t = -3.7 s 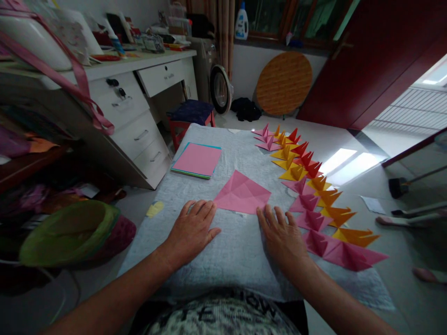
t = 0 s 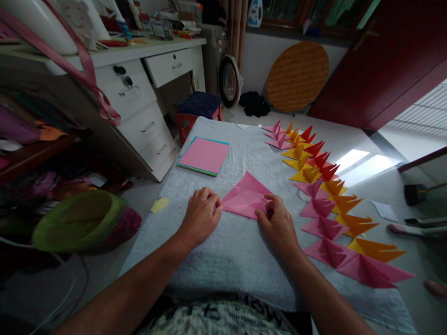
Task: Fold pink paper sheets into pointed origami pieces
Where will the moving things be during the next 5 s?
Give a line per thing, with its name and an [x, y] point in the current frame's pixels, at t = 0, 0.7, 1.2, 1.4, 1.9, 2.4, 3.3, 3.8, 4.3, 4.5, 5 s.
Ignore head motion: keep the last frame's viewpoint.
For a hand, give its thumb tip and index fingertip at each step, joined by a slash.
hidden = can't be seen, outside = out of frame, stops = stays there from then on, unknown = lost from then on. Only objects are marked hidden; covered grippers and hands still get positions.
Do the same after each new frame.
left hand: [219, 206]/[220, 207] [246, 247]/[249, 224] [245, 241]/[248, 227] [244, 241]/[248, 226] [243, 240]/[247, 220] [243, 240]/[246, 219] [233, 238]/[237, 216] [220, 207]/[220, 206] [215, 204]/[215, 205] [213, 204]/[215, 205] [209, 201]/[213, 201]
right hand: [260, 210]/[264, 198] [261, 210]/[265, 196] [263, 212]/[265, 198] [263, 211]/[265, 198] [263, 211]/[265, 197] [263, 210]/[265, 196] [241, 227]/[229, 215] [231, 231]/[226, 212] [225, 233]/[224, 212] [222, 232]/[222, 211] [213, 238]/[216, 208]

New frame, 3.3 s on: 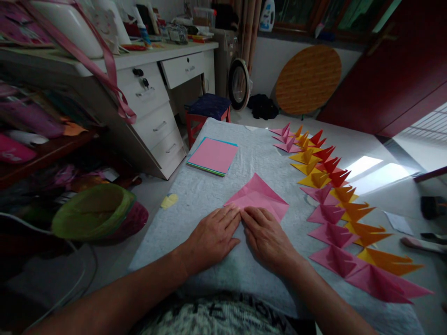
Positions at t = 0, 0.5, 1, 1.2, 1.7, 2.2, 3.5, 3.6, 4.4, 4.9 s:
left hand: [239, 238]/[243, 217] [227, 206]/[227, 206] [222, 203]/[222, 205] [221, 203]/[221, 204] [217, 200]/[221, 200] [234, 232]/[236, 213] [251, 217]/[261, 208] [246, 215]/[256, 215] [215, 201]/[225, 204] [229, 212]/[229, 214]
right hand: [247, 228]/[236, 215] [237, 231]/[233, 212] [232, 233]/[231, 212] [228, 232]/[229, 211] [220, 237]/[223, 207] [232, 244]/[239, 215] [274, 223]/[270, 224] [272, 225]/[270, 221] [258, 234]/[248, 227] [253, 231]/[245, 225]

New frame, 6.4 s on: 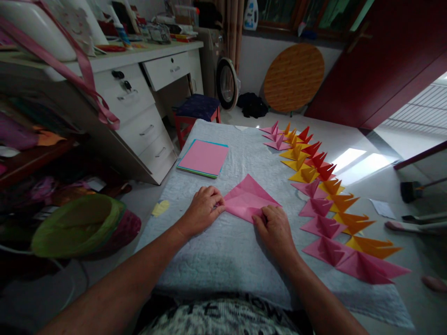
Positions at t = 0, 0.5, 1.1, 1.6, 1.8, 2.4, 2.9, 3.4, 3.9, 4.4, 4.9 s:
right hand: [257, 215]/[260, 224] [259, 213]/[260, 221] [260, 212]/[261, 220] [261, 212]/[261, 219] [262, 212]/[262, 219] [266, 215]/[265, 219] [265, 219]/[264, 224] [266, 217]/[265, 223] [265, 215]/[263, 215] [247, 224]/[249, 224] [218, 251]/[225, 214]

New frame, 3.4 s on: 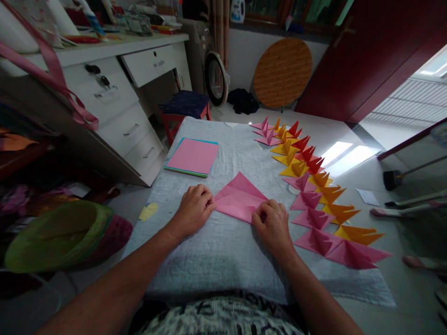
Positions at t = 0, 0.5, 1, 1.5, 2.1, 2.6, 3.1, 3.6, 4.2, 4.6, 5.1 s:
left hand: [214, 205]/[212, 207] [215, 205]/[211, 207] [215, 204]/[212, 207] [214, 204]/[212, 207] [204, 202]/[204, 202] [211, 205]/[208, 205] [210, 218]/[222, 206] [218, 231]/[221, 212] [214, 227]/[215, 205] [227, 217]/[235, 202] [223, 211]/[226, 212]
right hand: [258, 213]/[257, 219] [257, 211]/[255, 212] [239, 222]/[242, 222] [211, 251]/[217, 213] [212, 242]/[215, 210] [211, 241]/[215, 209] [211, 244]/[217, 210] [232, 251]/[237, 215] [264, 242]/[263, 226] [258, 219]/[254, 219] [270, 223]/[261, 206]

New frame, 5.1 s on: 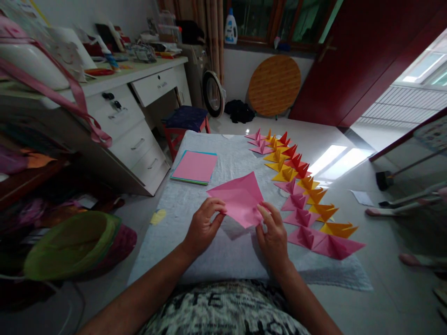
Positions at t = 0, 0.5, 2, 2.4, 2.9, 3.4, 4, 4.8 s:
creased pink paper sheet: [240, 198] [240, 199] [242, 212] [241, 205] [237, 209] stops
left hand: [222, 212]/[225, 214] [219, 204]/[214, 202] [234, 224]/[238, 206] [231, 223]/[240, 206] [219, 217]/[232, 201] [217, 213]/[227, 197] [222, 211]/[229, 192] [228, 202]/[227, 193]
right hand: [262, 222]/[254, 208] [262, 212]/[260, 218] [252, 193]/[250, 200] [254, 192]/[249, 178] [247, 201]/[240, 194] [257, 231]/[248, 207] [254, 226]/[253, 202] [251, 227]/[254, 200]

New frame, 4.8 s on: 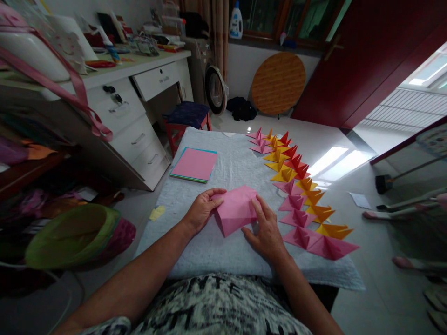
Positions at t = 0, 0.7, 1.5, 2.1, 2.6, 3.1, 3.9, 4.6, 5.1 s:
creased pink paper sheet: [237, 208] [235, 215] [233, 213] [233, 213] [232, 212] [232, 214] stops
left hand: [226, 201]/[226, 192] [219, 209]/[231, 204] [215, 202]/[222, 204] [214, 204]/[221, 205] [217, 205]/[222, 207] [220, 208]/[226, 210] [222, 212]/[229, 214] [212, 211]/[218, 212] [213, 216]/[217, 217]
right hand: [248, 226]/[252, 200] [257, 223]/[245, 210] [250, 227]/[240, 210] [249, 227]/[241, 211] [249, 226]/[242, 211] [248, 228]/[241, 212] [250, 230]/[241, 213] [247, 230]/[238, 217] [245, 232]/[236, 221]

